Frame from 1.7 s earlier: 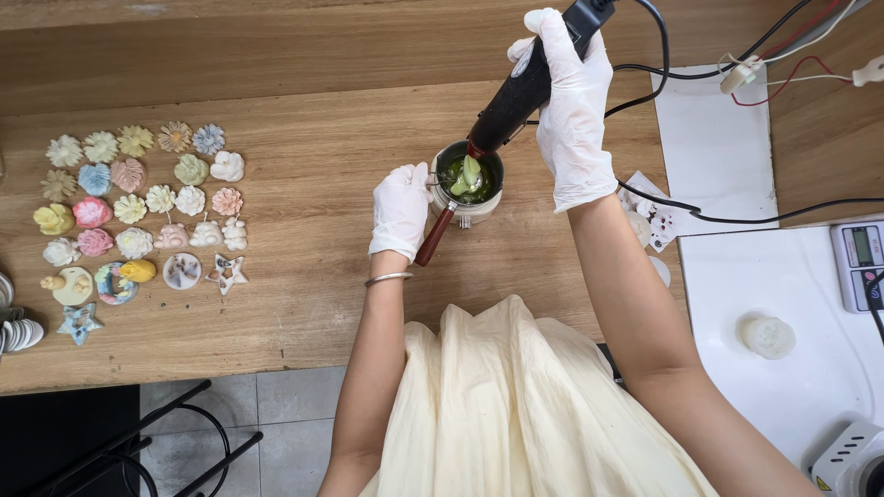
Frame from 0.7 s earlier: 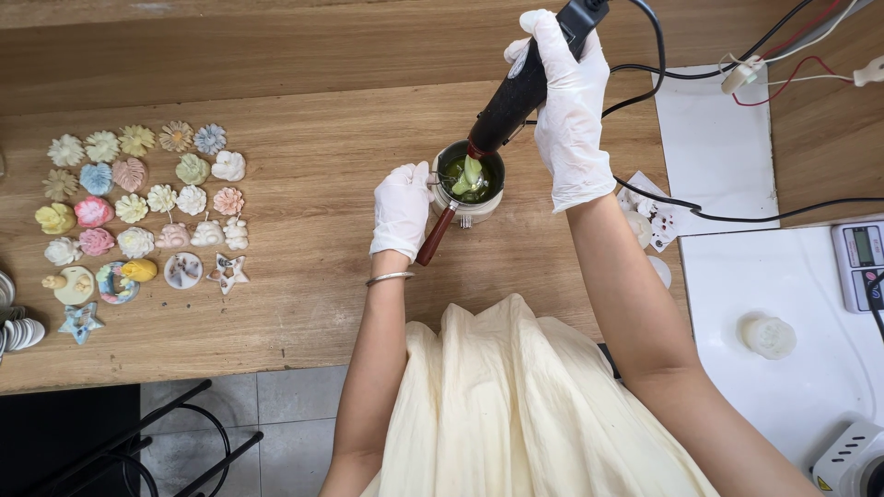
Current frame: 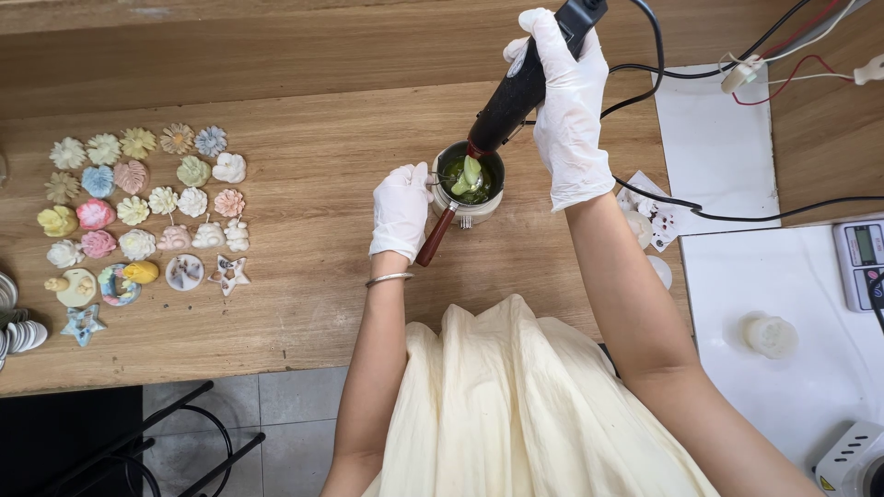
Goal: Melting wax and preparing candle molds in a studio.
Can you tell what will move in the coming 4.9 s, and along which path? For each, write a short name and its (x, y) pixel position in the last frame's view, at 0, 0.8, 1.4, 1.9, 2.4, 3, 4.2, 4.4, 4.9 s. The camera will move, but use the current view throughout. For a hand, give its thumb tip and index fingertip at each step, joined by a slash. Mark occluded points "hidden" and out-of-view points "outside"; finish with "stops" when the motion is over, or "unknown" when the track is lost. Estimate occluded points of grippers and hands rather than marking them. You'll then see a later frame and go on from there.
black heat gun with red nozzle: (528, 80) (529, 80) (529, 81) (526, 83) (527, 85) (528, 86) (535, 117) stops
thin metal stirring spoon: (438, 184) (437, 184) (437, 184) (438, 183) (439, 184) (440, 184) (449, 185) (449, 187) (447, 166)
right hand: (533, 22)/(535, 29) (534, 22)/(537, 28) (533, 25)/(536, 32) (530, 26)/(533, 33) (530, 28)/(534, 36) (530, 31)/(535, 36) (539, 63)/(541, 64) (537, 67)/(539, 67) (544, 69)/(545, 67)

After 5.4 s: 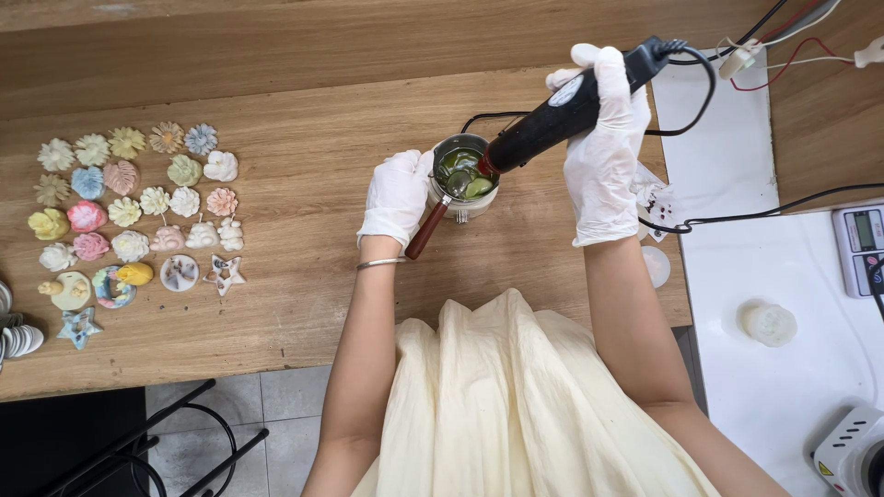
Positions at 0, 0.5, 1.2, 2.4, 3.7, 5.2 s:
black heat gun with red nozzle: (566, 110) (584, 114) (593, 116) (567, 125) (548, 138) (546, 128)
left hand: (430, 152)/(422, 173) (430, 144)/(428, 165) (432, 153)/(440, 177) (407, 163)/(416, 179) (416, 152)/(426, 169) (415, 148)/(428, 167)
right hand: (598, 54)/(587, 56) (636, 61)/(605, 57) (655, 67)/(621, 62) (610, 83)/(576, 106) (578, 100)/(574, 85) (579, 84)/(570, 72)

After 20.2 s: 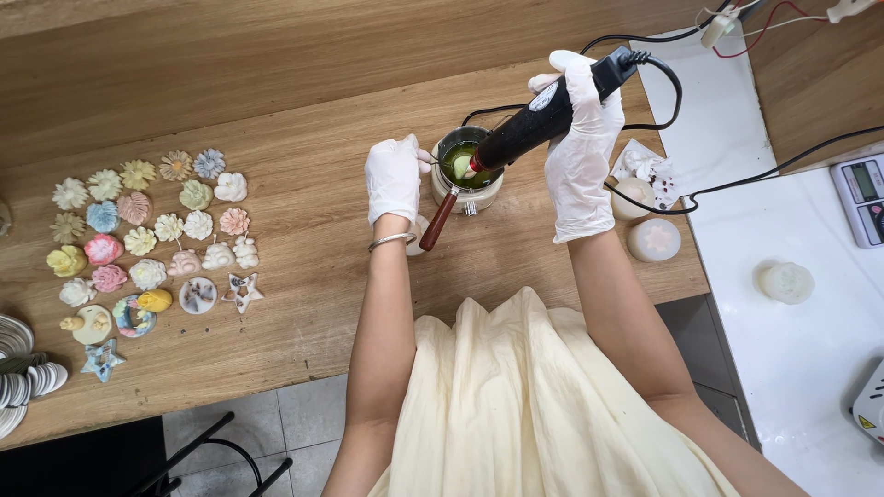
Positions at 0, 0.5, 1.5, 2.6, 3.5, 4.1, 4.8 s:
black heat gun with red nozzle: (546, 115) (544, 115) (542, 114) (734, 197) (803, 238) (783, 186) (833, 125)
thin metal stirring spoon: (445, 163) (445, 164) (446, 164) (470, 153) (464, 162) (460, 167) (469, 172)
left hand: (411, 135)/(427, 157) (412, 136)/(427, 158) (413, 136)/(428, 160) (460, 151)/(454, 159) (441, 181)/(433, 186) (435, 180)/(444, 183) (456, 182)/(456, 198)
right hand: (575, 64)/(564, 60) (575, 67)/(564, 60) (574, 66)/(563, 59) (857, 193)/(798, 186) outside (875, 216)/(821, 203) (844, 141)/(860, 123)

